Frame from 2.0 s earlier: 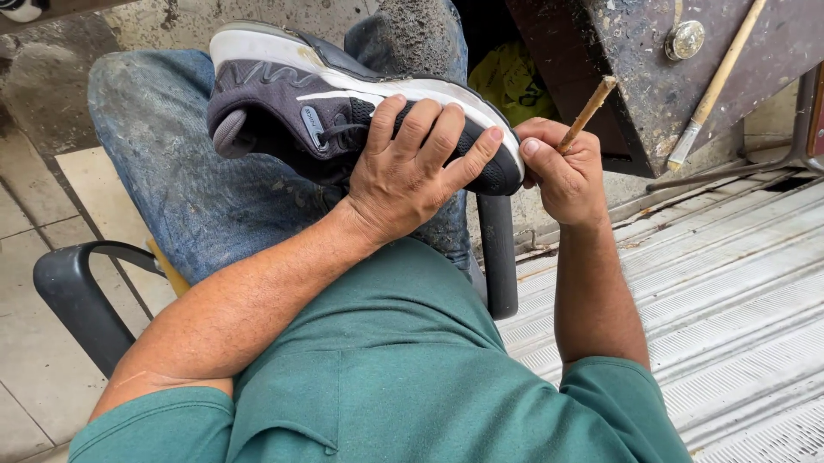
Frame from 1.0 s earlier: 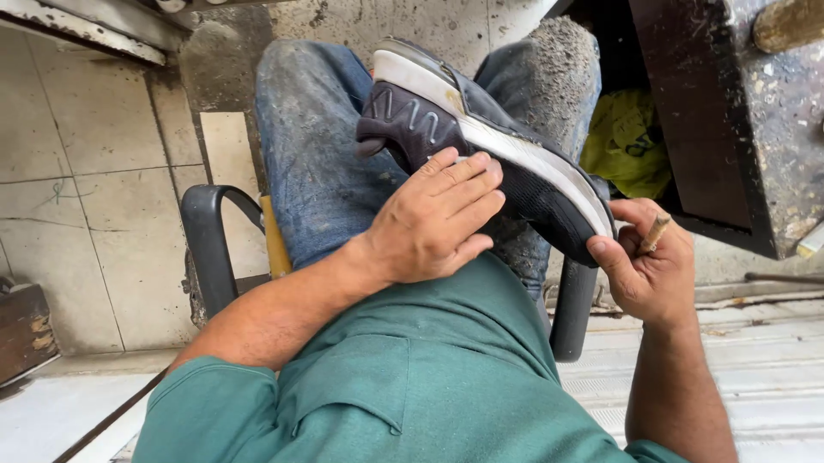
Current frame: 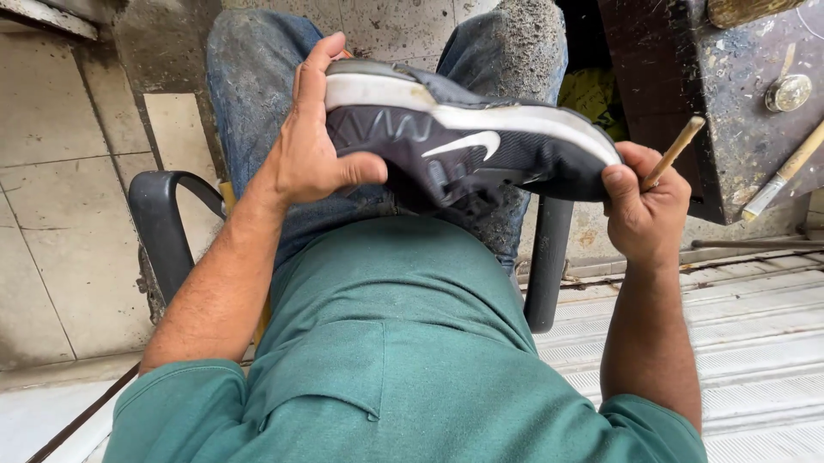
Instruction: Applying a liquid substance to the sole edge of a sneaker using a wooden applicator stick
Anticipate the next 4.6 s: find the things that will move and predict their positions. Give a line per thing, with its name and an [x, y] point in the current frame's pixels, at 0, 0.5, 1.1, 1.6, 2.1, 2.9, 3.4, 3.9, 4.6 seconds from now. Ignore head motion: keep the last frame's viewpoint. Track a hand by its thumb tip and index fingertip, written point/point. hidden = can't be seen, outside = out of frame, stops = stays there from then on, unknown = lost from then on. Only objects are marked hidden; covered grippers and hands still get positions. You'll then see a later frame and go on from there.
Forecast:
black Nike sneaker with white sole: [463, 139] [489, 106] [481, 90] [653, 114] outside outside stops
thin wooden glue brush: [667, 159] [674, 121] [561, 177] outside outside outside [524, 204] [546, 190] [639, 114]
left hand: [379, 168]/[337, 40] [369, 108]/[365, 103] [361, 136]/[410, 151] [510, 265]/[511, 121] [472, 211]/[492, 139] [448, 7]/outside unknown
right hand: [614, 166]/[610, 153] [668, 110]/[640, 73] [505, 173]/[533, 146] [553, 194]/[621, 167] outside outside [501, 207]/[485, 193] [504, 196]/[505, 178] [590, 68]/[628, 49]

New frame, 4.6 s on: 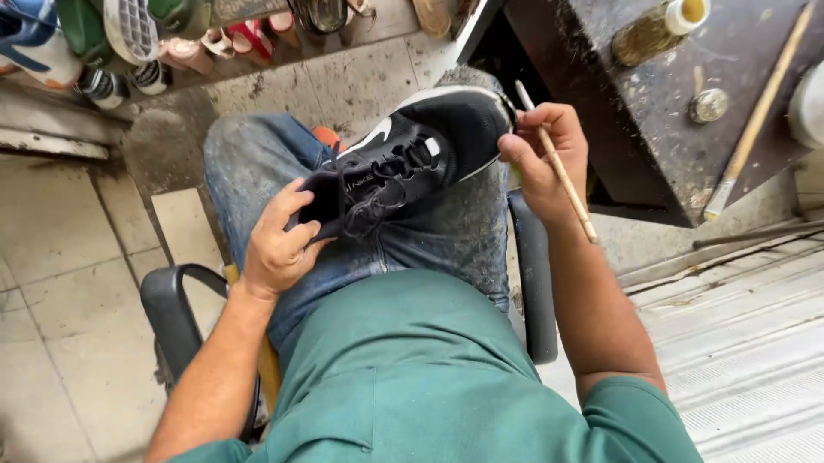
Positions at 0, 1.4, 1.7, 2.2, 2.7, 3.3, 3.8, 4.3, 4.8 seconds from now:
black Nike sneaker with white sole: [402, 161] [413, 161] [399, 166] [388, 149] [389, 142] [383, 133] stops
thin wooden glue brush: [556, 162] [562, 166] [568, 167] [582, 178] [731, 165] outside outside [815, 13] [666, 169]
left hand: [337, 223]/[318, 223] [407, 209]/[383, 140] [471, 142]/[445, 114] [500, 125]/[455, 98] [507, 124]/[466, 89] [512, 136]/[471, 94] [513, 140]/[474, 96] stops
right hand: [507, 133]/[534, 113] [523, 145]/[542, 143] [533, 142]/[551, 142] [540, 155]/[560, 144] [675, 130]/[663, 123] outside outside outside/[802, 2] [614, 151]/[631, 146]

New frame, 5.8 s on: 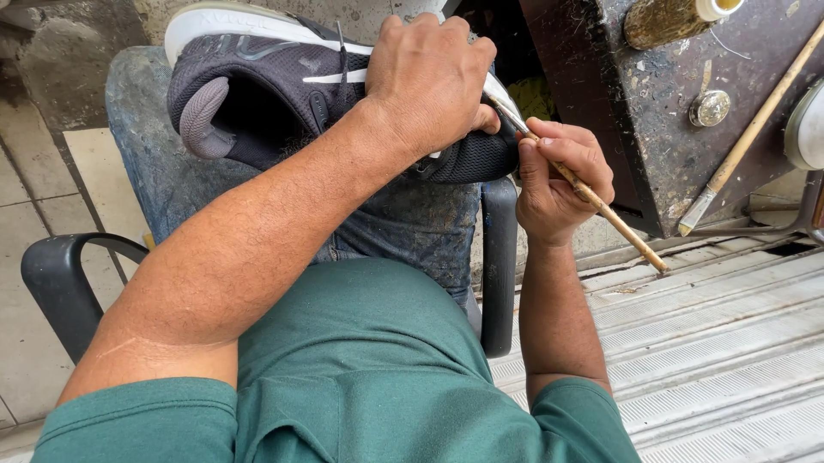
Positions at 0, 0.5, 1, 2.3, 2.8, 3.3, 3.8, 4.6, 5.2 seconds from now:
black Nike sneaker with white sole: [341, 100] [344, 98] [343, 96] [348, 95] [349, 74] stops
thin wooden glue brush: [577, 184] [594, 191] [594, 198] [610, 184] outside outside outside [691, 193] [620, 186]
left hand: [501, 129]/[474, 65] [506, 134]/[478, 69] [508, 133]/[476, 66] [507, 134]/[480, 69] [509, 138]/[489, 76] [495, 138]/[490, 158] [479, 181]/[510, 146] [481, 173]/[495, 152] [482, 167]/[495, 149]
right hand: [528, 140]/[544, 148] [540, 142]/[555, 159] [536, 141]/[550, 159] [543, 143]/[541, 160] [776, 98]/[784, 87] outside outside [618, 154]/[637, 158] [549, 138]/[560, 155]

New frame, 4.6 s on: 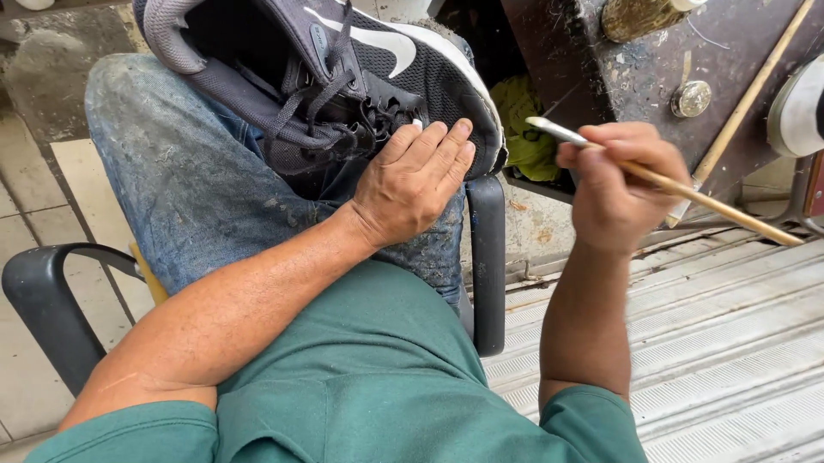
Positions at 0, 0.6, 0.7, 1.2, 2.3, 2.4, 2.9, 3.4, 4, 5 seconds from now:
thin wooden glue brush: [663, 181] [594, 177] [592, 171] [614, 168] [626, 167] [623, 173] [610, 180] [601, 183] [579, 155] [618, 146]
right hand: [591, 146]/[608, 149] [524, 132]/[535, 149] [518, 123]/[526, 141] [531, 130]/[535, 145] [545, 125]/[566, 139] [537, 124]/[557, 141] [528, 131]/[545, 146] [549, 143]/[567, 156] [520, 113]/[538, 126] [520, 115]/[536, 133]

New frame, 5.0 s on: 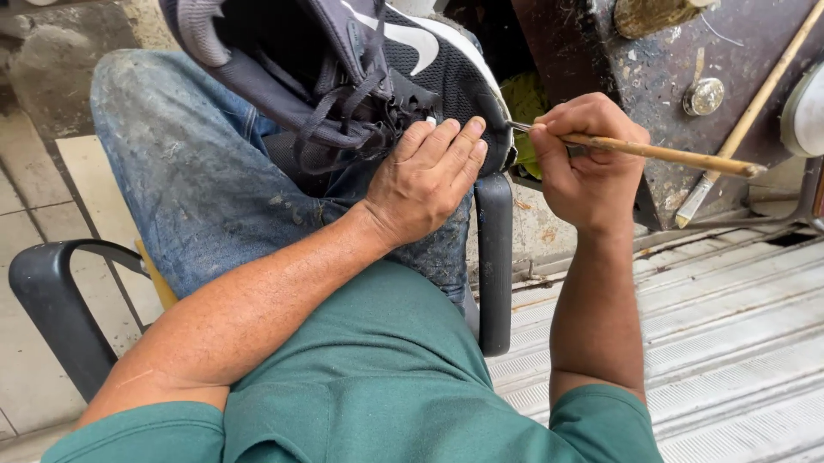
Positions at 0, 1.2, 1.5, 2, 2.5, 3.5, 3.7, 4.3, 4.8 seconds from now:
thin wooden glue brush: [631, 148] [651, 166] [652, 178] [607, 167] [634, 155] [612, 150] [635, 140] [619, 149] [656, 167]
right hand: [532, 117]/[547, 135] [546, 131]/[564, 150] [548, 130]/[564, 147] [538, 117]/[557, 132] [537, 124]/[557, 141] [525, 105]/[548, 120] [537, 106]/[559, 124] [529, 105]/[553, 123] [549, 122]/[564, 148]

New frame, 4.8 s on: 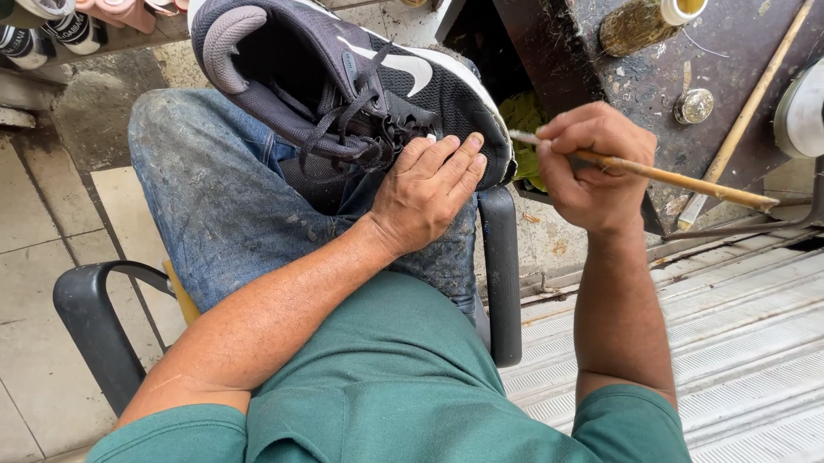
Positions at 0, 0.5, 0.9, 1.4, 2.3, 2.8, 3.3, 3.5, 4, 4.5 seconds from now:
black Nike sneaker with white sole: [358, 93] [354, 96] [359, 96] [351, 97] [368, 219] stops
thin wooden glue brush: [640, 170] [603, 146] [615, 148] [533, 98] [513, 168] [490, 163] [459, 160] [488, 159] [521, 181] [525, 180]
left hand: [471, 175]/[481, 160] [472, 174]/[481, 161] [472, 175]/[482, 162] [461, 183]/[480, 161] [467, 238]/[468, 178] [473, 238]/[457, 188] [473, 231]/[446, 186] [474, 230]/[443, 188] [476, 227]/[447, 187] [474, 229]/[441, 191]
right hand: [538, 134]/[553, 156] [516, 109]/[537, 124] [525, 152]/[543, 161] [493, 139]/[501, 131] [489, 207]/[480, 207] [471, 204]/[500, 220] [459, 195]/[499, 208] [472, 198]/[493, 210] [494, 221]/[475, 201] [491, 222]/[477, 206]

